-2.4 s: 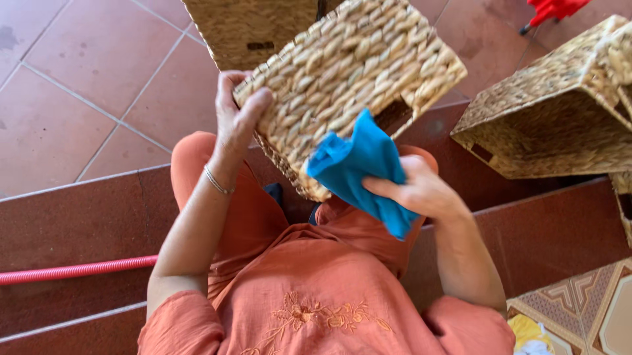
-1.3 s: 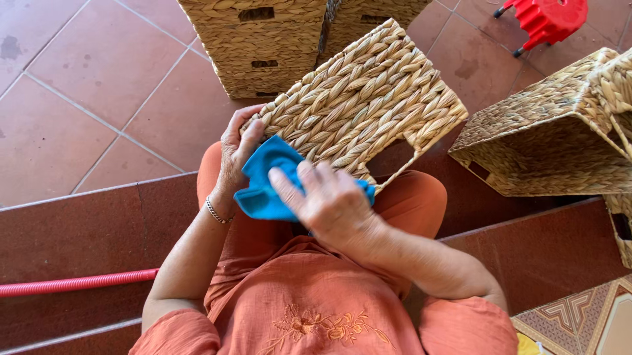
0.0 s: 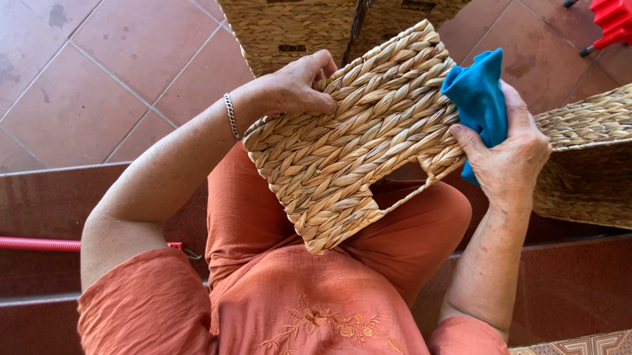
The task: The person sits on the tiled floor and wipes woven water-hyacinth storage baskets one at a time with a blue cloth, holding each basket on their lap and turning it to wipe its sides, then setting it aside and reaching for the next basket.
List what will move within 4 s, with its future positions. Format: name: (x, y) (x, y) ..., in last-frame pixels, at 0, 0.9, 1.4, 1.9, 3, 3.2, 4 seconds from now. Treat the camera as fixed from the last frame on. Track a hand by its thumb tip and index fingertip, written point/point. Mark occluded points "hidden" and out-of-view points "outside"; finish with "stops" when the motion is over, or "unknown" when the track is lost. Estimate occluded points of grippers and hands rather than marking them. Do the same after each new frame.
woven rectangular water-hyacinth basket: (355, 133) (363, 134) (369, 123) (379, 119) stops
blue cloth: (480, 104) (477, 100) (481, 56) (323, 100) (299, 102) (277, 127) (307, 109)
left hand: (331, 108)/(334, 80) (367, 97)/(367, 57) (266, 110)/(286, 102) (271, 105)/(295, 93) (273, 92)/(296, 79) (290, 119)/(295, 84) (269, 96)/(293, 86)
right hand: (451, 129)/(497, 87) (450, 128)/(498, 84) (472, 89)/(517, 39) (375, 107)/(336, 90) (342, 126)/(331, 94) (325, 134)/(305, 96) (343, 121)/(330, 83)

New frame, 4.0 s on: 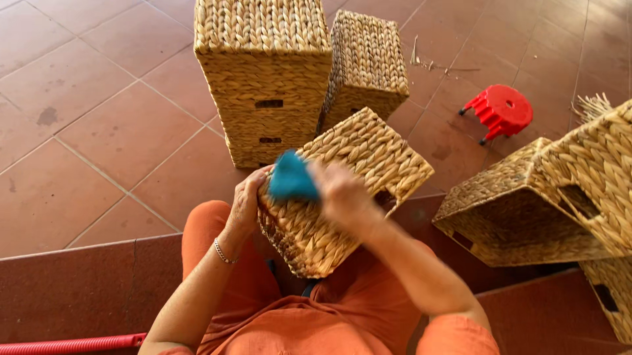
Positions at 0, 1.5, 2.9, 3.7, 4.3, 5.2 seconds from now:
woven rectangular water-hyacinth basket: (343, 187) (330, 197) (356, 207) (349, 212) (352, 215) (342, 214)
blue cloth: (292, 178) (325, 198) (444, 200) (435, 185) (381, 181) (419, 173)
left hand: (259, 173)/(277, 166) (231, 181)/(229, 177) (285, 191)/(270, 178) (281, 201)/(267, 187) (271, 207)/(267, 197) (269, 205)/(269, 196)
right hand: (320, 187)/(310, 160) (337, 220)/(342, 190) (434, 202)/(449, 197) (432, 197)/(452, 181) (391, 194)/(390, 175) (416, 187)/(422, 172)

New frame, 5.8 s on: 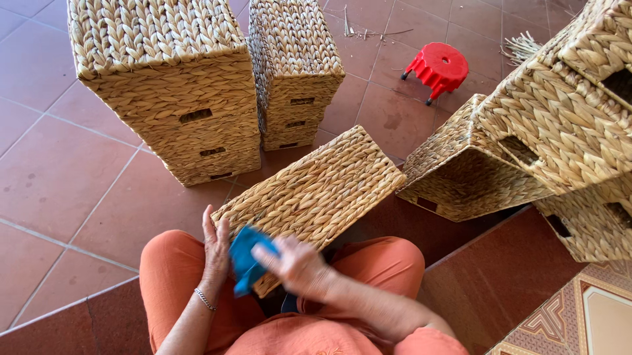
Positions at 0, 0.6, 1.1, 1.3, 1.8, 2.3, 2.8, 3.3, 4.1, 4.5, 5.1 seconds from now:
woven rectangular water-hyacinth basket: (308, 202) (299, 209) (302, 223) (300, 217) (317, 209) (316, 207) (315, 203) stops
blue cloth: (251, 256) (261, 223) (384, 158) (320, 189) (366, 180) (252, 270) (325, 173) (369, 159) (349, 164) (273, 236) (362, 180)
left hand: (225, 220)/(212, 207) (222, 229)/(211, 215) (222, 246)/(212, 231) (217, 238)/(207, 225) (224, 226)/(219, 217) (218, 227)/(214, 217) (223, 227)/(219, 217) (220, 227)/(222, 219) (231, 228)/(221, 215) (221, 228)/(214, 217) (223, 224)/(213, 214)
right hand: (282, 251)/(263, 240) (287, 235)/(279, 229) (379, 171)/(387, 154) (331, 206)/(330, 191) (374, 197)/(376, 176) (285, 275)/(269, 257) (328, 197)/(337, 174) (377, 173)/(378, 153) (360, 181)/(359, 161) (299, 250)/(293, 231) (360, 204)/(370, 180)

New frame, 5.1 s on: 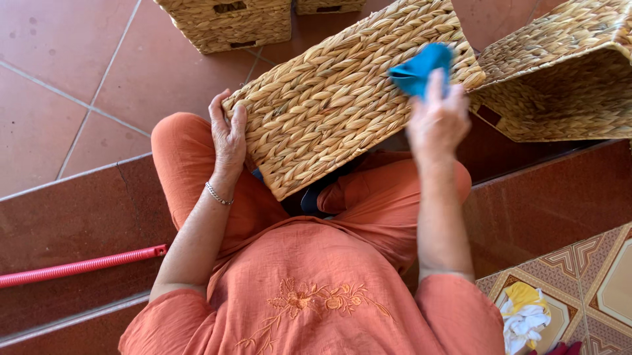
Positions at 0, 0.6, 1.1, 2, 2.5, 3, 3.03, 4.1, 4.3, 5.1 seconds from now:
blue cloth: (423, 71) (375, 104) (375, 105) (375, 105) (322, 130) (462, 46) (455, 42) (264, 161) (361, 93) (386, 86)
left hand: (241, 107)/(229, 92) (304, 74)/(308, 59) (296, 77)/(296, 80) (305, 98)/(301, 82) (259, 114)/(239, 86) (258, 111)/(247, 89) (258, 111)/(247, 89) (233, 105)/(228, 92) stops
right hand: (411, 104)/(434, 72) (371, 130)/(388, 102) (369, 132)/(390, 104) (368, 131)/(391, 103) (335, 157)/(337, 129) (450, 63)/(479, 37) (447, 61)/(476, 36) (295, 175)/(280, 155) (387, 109)/(385, 90) (409, 106)/(407, 89)

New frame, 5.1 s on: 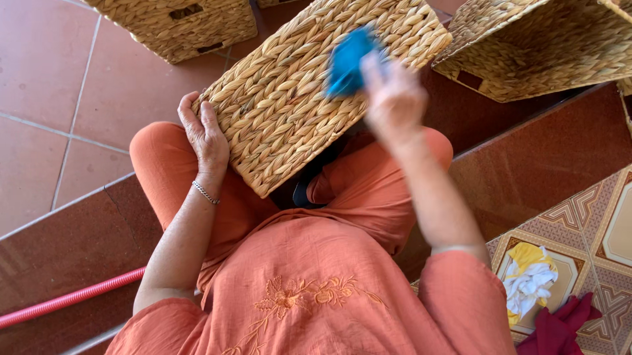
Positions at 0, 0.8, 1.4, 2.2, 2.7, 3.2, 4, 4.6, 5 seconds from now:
woven rectangular water-hyacinth basket: (321, 87) (323, 82) (326, 81) (309, 77) (321, 49) (268, 53) (229, 72) (350, 68) (341, 42)
blue cloth: (353, 61) (340, 78) (211, 119) outside outside (160, 124) (389, 10) outside (239, 90)
left hand: (205, 104)/(198, 94) (207, 102)/(201, 93) (199, 109)/(196, 98) (185, 115)/(199, 106) (175, 90)/(188, 83) (104, 18)/outside (85, 69)/(89, 54) (258, 52)/(257, 41) (226, 31)/(235, 16)
right hand: (380, 78)/(374, 60) (373, 95)/(362, 76) (259, 120)/(238, 101) outside outside (213, 154)/(178, 87) (392, 17)/outside (482, 2)/outside (292, 102)/(263, 71)

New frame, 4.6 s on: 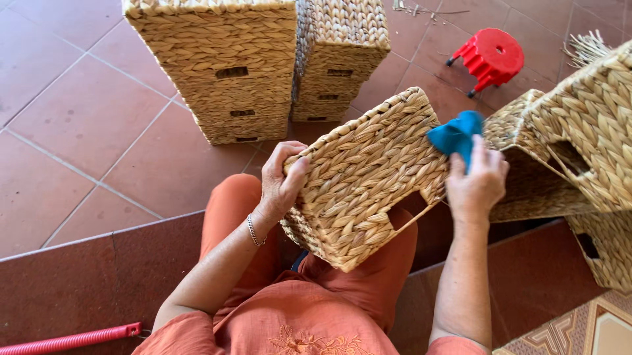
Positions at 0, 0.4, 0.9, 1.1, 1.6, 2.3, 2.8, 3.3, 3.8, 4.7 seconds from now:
woven rectangular water-hyacinth basket: (363, 179) (358, 162) (355, 165) (356, 156) (351, 158) (348, 154) (350, 159) (350, 146) (346, 151) (344, 154)
blue cloth: (457, 136) (285, 179) (375, 105) (281, 160) (386, 91) (375, 93) (378, 73) (276, 175) (340, 105) (261, 178)
left hand: (301, 157)/(301, 150) (280, 140)/(288, 132) (282, 136)/(295, 129) (270, 135)/(285, 127) (268, 135)/(280, 128) (267, 128)/(280, 123) (265, 131)/(283, 131) (253, 126)/(272, 123) (252, 127)/(270, 124) (245, 134)/(262, 133)
right hand: (454, 156)/(478, 136) (320, 194)/(307, 170) (377, 130)/(390, 105) (313, 180)/(300, 156) (378, 119)/(395, 97) (372, 116)/(388, 93) (389, 95)/(397, 71) (315, 177)/(303, 157) (350, 128)/(355, 111) (298, 180)/(289, 158)

